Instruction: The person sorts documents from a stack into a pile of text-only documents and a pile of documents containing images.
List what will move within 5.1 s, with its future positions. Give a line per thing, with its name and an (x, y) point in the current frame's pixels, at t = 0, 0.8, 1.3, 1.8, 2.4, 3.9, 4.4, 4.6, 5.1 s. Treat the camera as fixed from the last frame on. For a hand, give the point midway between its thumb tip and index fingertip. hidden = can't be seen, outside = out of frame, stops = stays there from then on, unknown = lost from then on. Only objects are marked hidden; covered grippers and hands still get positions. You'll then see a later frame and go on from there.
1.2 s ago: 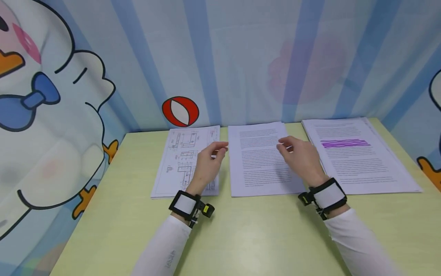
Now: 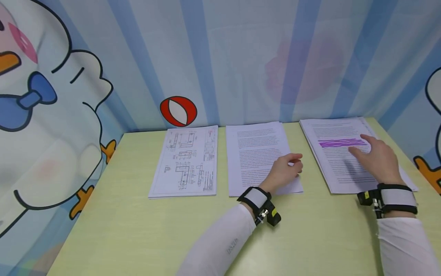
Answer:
text sheet with purple highlighting: (354, 154) (354, 154) (341, 152) (329, 148) (299, 129) (259, 157) stops
left hand: (296, 158) (313, 166) (312, 166) (298, 160) (267, 150) (230, 171) (232, 170) (232, 169) (232, 161)
right hand: (346, 141) (358, 153) (351, 154) (341, 149) (314, 139) (286, 158) (289, 163) (290, 162) (294, 156)

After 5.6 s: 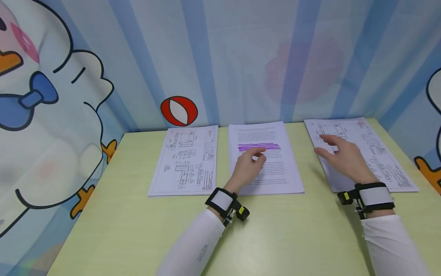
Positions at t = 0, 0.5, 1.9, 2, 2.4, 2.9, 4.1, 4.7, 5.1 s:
technical drawing sheet: (358, 153) (358, 153) (349, 152) (349, 153) (348, 152) (344, 152) (316, 135) (279, 122) (240, 126)
left hand: (262, 152) (299, 160) (317, 166) (316, 166) (317, 165) (315, 162) (286, 154) (246, 149) (213, 151)
right hand: (311, 142) (343, 138) (361, 156) (360, 156) (359, 155) (356, 154) (332, 140) (294, 140) (260, 145)

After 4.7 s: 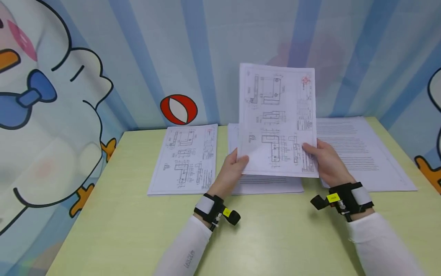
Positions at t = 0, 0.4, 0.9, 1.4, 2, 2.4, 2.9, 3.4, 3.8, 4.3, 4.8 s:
technical drawing sheet: (278, 121) (240, 125) (200, 139) (188, 155) (187, 158) stops
left hand: (246, 148) (213, 150) (175, 158) (162, 168) (159, 169) (159, 161) (202, 148) (246, 154) (273, 156) (305, 165) (309, 165)
right hand: (293, 139) (260, 144) (226, 149) (213, 159) (213, 165) (218, 161) (255, 146) (299, 139) (331, 140) (353, 151) (354, 151)

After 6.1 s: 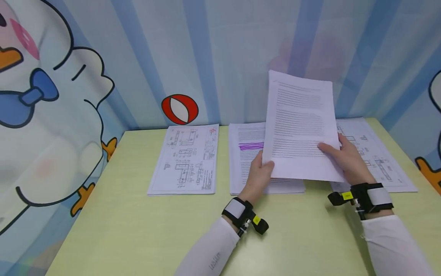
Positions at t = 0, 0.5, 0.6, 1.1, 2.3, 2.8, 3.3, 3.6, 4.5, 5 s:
plain text sheet: (302, 128) (272, 143) (268, 145) (264, 156) stops
technical drawing sheet: (365, 153) (365, 153) (365, 153) (365, 153) (365, 153) (365, 153) (365, 153) (365, 153) (353, 153) (353, 154)
left hand: (269, 153) (242, 161) (238, 163) (234, 173) (261, 151) (304, 156) (315, 164) stops
right hand: (317, 137) (293, 146) (289, 148) (289, 150) (328, 139) (356, 143) (368, 150) (367, 151) (361, 153) (364, 149)

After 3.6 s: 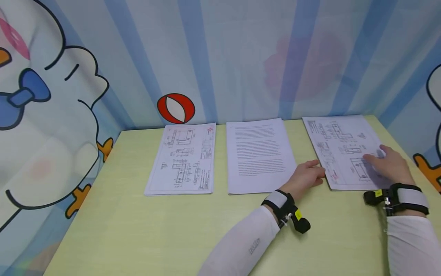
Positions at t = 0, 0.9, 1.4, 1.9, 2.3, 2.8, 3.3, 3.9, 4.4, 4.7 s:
technical drawing sheet: (353, 152) (350, 152) (350, 152) (347, 152) (348, 152) (337, 150) (325, 142) (282, 122) (220, 128) (193, 141)
left hand: (316, 164) (316, 162) (315, 163) (314, 162) (315, 162) (312, 164) (296, 155) (249, 144) (193, 148) (169, 155)
right hand: (364, 149) (358, 151) (361, 146) (360, 144) (362, 144) (349, 144) (342, 140) (301, 136) (246, 142) (220, 151)

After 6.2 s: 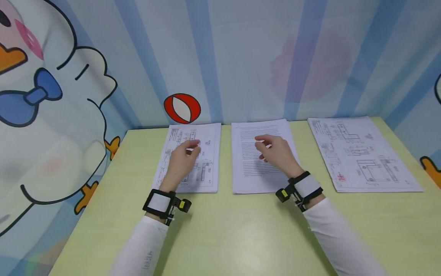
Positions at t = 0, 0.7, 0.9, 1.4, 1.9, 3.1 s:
left hand: (203, 145) (286, 151) (300, 154) (319, 161) (320, 162) unknown
right hand: (253, 140) (337, 140) (353, 143) (364, 154) (361, 156) unknown

